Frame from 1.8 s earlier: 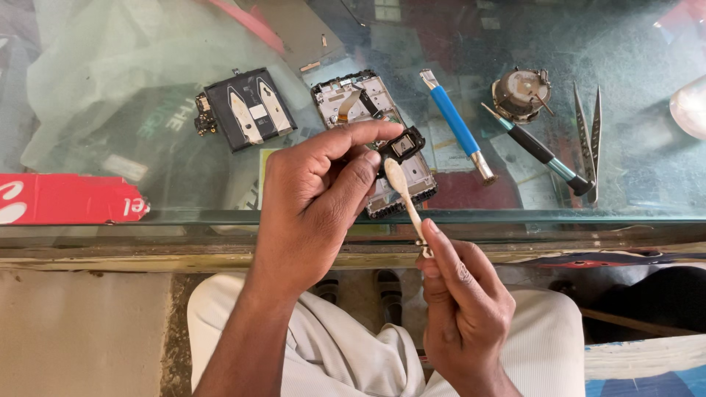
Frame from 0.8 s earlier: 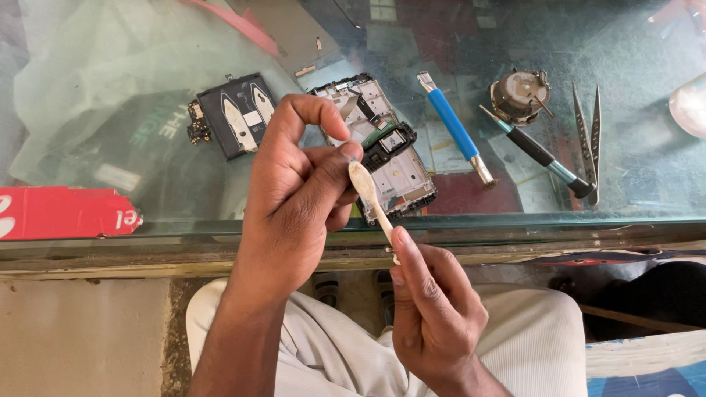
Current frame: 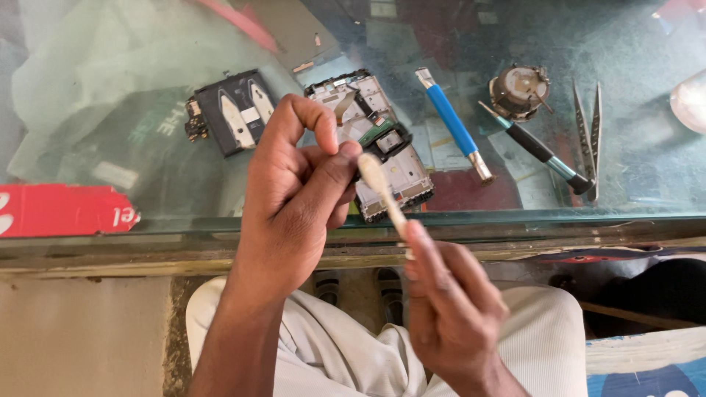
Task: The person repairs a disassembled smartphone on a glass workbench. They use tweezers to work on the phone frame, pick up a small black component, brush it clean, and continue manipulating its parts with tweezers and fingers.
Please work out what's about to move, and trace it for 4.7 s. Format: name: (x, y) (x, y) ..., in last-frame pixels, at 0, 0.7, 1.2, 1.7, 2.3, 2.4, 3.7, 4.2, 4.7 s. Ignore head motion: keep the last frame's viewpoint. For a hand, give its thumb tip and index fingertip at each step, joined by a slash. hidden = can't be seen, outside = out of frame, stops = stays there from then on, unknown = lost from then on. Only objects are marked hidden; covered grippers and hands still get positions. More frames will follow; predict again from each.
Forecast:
small black phone speaker module: (382, 149) (377, 151) (376, 147) (377, 162) (378, 167) (379, 169) (384, 168) (386, 181) (390, 174)
white toothbrush with blue bristles: (397, 216) (517, 187) (508, 232) (442, 230) (428, 235) (424, 230) (436, 219) (405, 211) (440, 233)
left hand: (351, 149)/(327, 149) (351, 146)/(328, 145) (354, 150)/(373, 113) (372, 176)/(377, 139) (384, 181)/(377, 114) (384, 187)/(379, 124) (382, 185)/(376, 122) (369, 196)/(385, 133) (378, 184)/(394, 128)
right hand: (433, 246)/(444, 213) (502, 221)/(518, 185) (512, 264)/(523, 225) (459, 264)/(466, 225) (444, 275)/(446, 235) (439, 267)/(442, 228) (456, 248)/(460, 217) (454, 246)/(428, 207) (462, 253)/(456, 229)

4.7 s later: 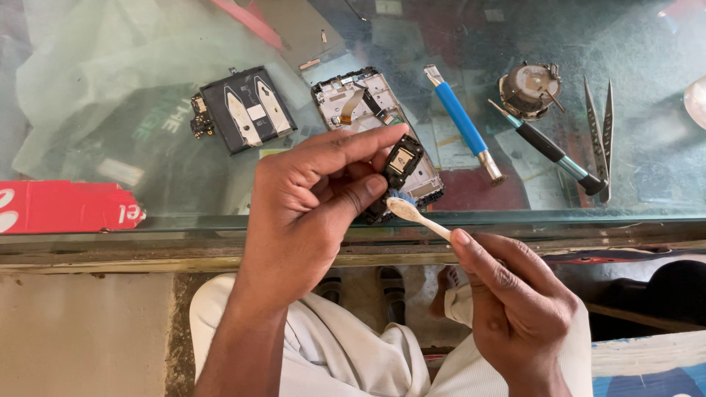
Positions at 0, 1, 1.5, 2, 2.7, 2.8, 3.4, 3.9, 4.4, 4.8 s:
small black phone speaker module: (396, 173) (396, 177) (393, 178) (396, 180) (390, 180) (392, 183) (390, 182) (388, 181) (386, 183) (388, 188)
white toothbrush with blue bristles: (446, 234) (447, 226) (435, 234) (450, 230) (443, 233) (444, 238) (445, 220) (442, 224) (433, 243) (435, 230)
left hand: (384, 184)/(401, 127) (384, 191)/(400, 139) (382, 190)/(395, 137) (385, 205)/(402, 133) (391, 216)/(387, 127) (390, 216)/(389, 130) (390, 217)/(392, 131) (389, 219)/(385, 129) (387, 218)/(382, 134) (388, 224)/(387, 142)
right hand: (468, 253)/(462, 230) (466, 243)/(463, 220) (453, 255)/(454, 229) (464, 254)/(471, 226) (465, 249)/(467, 223) (465, 252)/(469, 225) (466, 242)/(467, 216) (460, 246)/(462, 218) (447, 264)/(447, 229) (454, 253)/(449, 223)

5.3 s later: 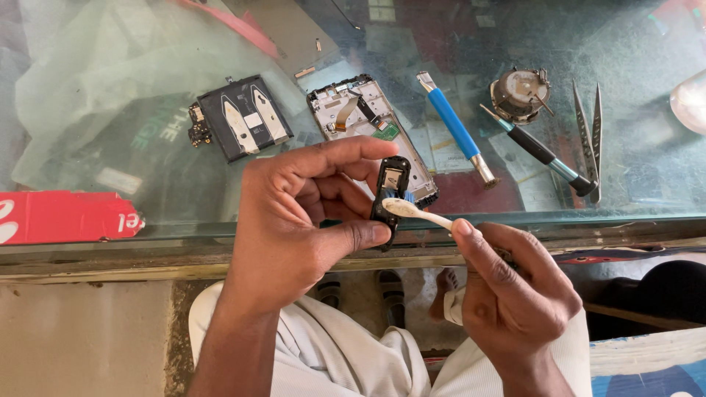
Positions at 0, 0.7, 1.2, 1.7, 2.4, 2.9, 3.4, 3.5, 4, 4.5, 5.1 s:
small black phone speaker module: (389, 194) (387, 179) (387, 176) (387, 180) (387, 179) (385, 178) (384, 178) (385, 177) (382, 175) (381, 173) (374, 167)
white toothbrush with blue bristles: (450, 225) (466, 267) (437, 240) (449, 204) (452, 264) (452, 266) (484, 249) (487, 244) (523, 209) (578, 227) (632, 122)
left hand: (385, 233)/(389, 153) (390, 214)/(381, 131) (395, 215)/(382, 130) (394, 215)/(383, 133) (394, 212)/(381, 134) (394, 210)/(380, 133) (391, 209)/(385, 130) (390, 211)/(384, 133) (391, 210)/(381, 124) (391, 209)/(378, 127) (384, 199)/(372, 125)
right hand: (480, 244)/(467, 220) (486, 294)/(481, 260) (455, 264)/(463, 233) (469, 233)/(476, 201) (472, 286)/(470, 252) (471, 289)/(468, 256) (491, 272)/(498, 232) (491, 264)/(501, 227) (531, 225)/(513, 202) (567, 242)/(573, 214) (654, 149)/(659, 145)

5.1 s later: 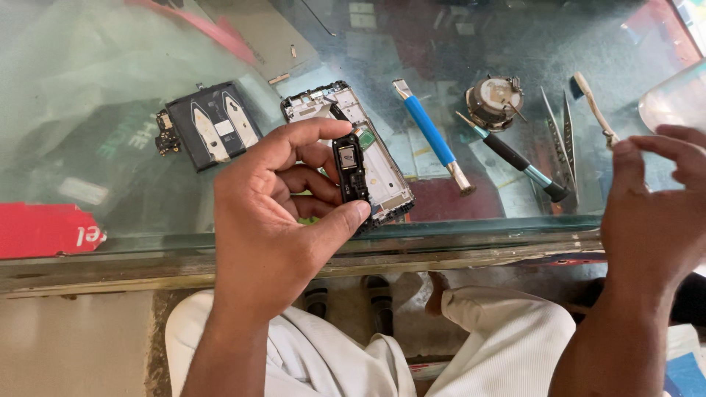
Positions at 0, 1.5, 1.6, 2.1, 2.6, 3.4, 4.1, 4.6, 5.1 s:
small black phone speaker module: (352, 174) (359, 180) (360, 179) (367, 176) (371, 183) (373, 184) (368, 152) (365, 159) (363, 160)
perforated metal tweezers: (564, 150) (534, 227) (517, 244) (501, 253) (492, 252) (488, 248) (510, 217) (536, 229) (518, 221)
left hand: (363, 207)/(349, 132) (368, 216)/(355, 136) (370, 216)/(357, 135) (366, 212)/(377, 119) (363, 219)/(375, 135) (366, 217)/(377, 137) (394, 195)/(385, 90) (379, 199)/(369, 106) (377, 200)/(367, 111)
right hand: (627, 154)/(631, 150) (492, 190)/(470, 183) (459, 220)/(448, 183) (426, 229)/(419, 174) (419, 228)/(424, 193) (405, 228)/(427, 210) (443, 197)/(443, 183) (505, 189)/(463, 174) (472, 190)/(459, 157)

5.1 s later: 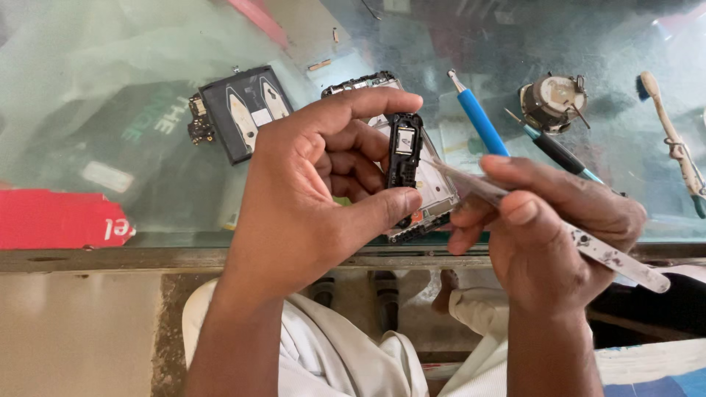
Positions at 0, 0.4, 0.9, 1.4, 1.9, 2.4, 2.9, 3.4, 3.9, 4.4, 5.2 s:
small black phone speaker module: (404, 158) (403, 158) (407, 167) (407, 173) stops
perforated metal tweezers: (568, 233) (556, 250) (563, 241) stops
left hand: (416, 202)/(412, 105) (415, 202)/(411, 106) (420, 208)/(421, 117) (419, 215)/(420, 125) (420, 213)/(421, 125) (415, 213)/(419, 130) stops
right hand: (522, 197)/(505, 159) (476, 237)/(484, 182) (485, 206)/(496, 198) (478, 202)/(488, 198) (481, 206)/(491, 202) (471, 205)/(485, 199) stops

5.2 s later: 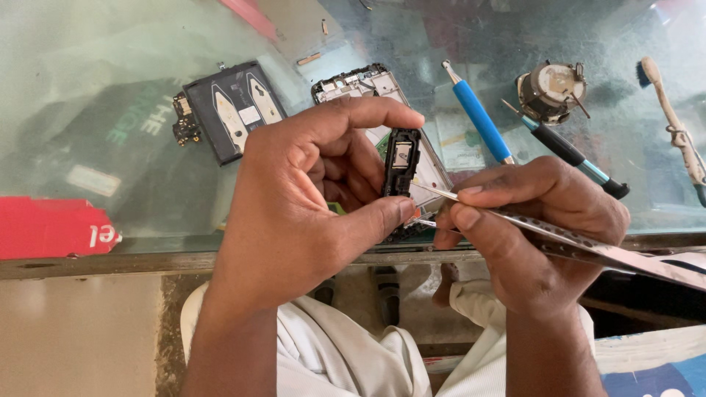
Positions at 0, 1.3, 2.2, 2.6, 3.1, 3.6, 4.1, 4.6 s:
small black phone speaker module: (399, 172) (403, 180) (403, 175) (412, 185) (412, 196) (415, 190) stops
perforated metal tweezers: (563, 239) (561, 242) (564, 241) (563, 242) (559, 249) (563, 233) (569, 210) (571, 216)
left hand: (415, 208)/(413, 126) (417, 213)/(423, 132) (418, 209)/(414, 123) (418, 221)/(424, 127) (421, 231)/(426, 140) (422, 222)/(426, 133) (426, 226)/(431, 134) (423, 225)/(423, 132)
right hand: (467, 197)/(481, 191) (471, 206)/(481, 194) (471, 206)/(480, 191) (465, 208)/(479, 199) (461, 214)/(475, 204) (480, 212)/(485, 202) (492, 201)/(490, 195) (492, 200)/(491, 191)

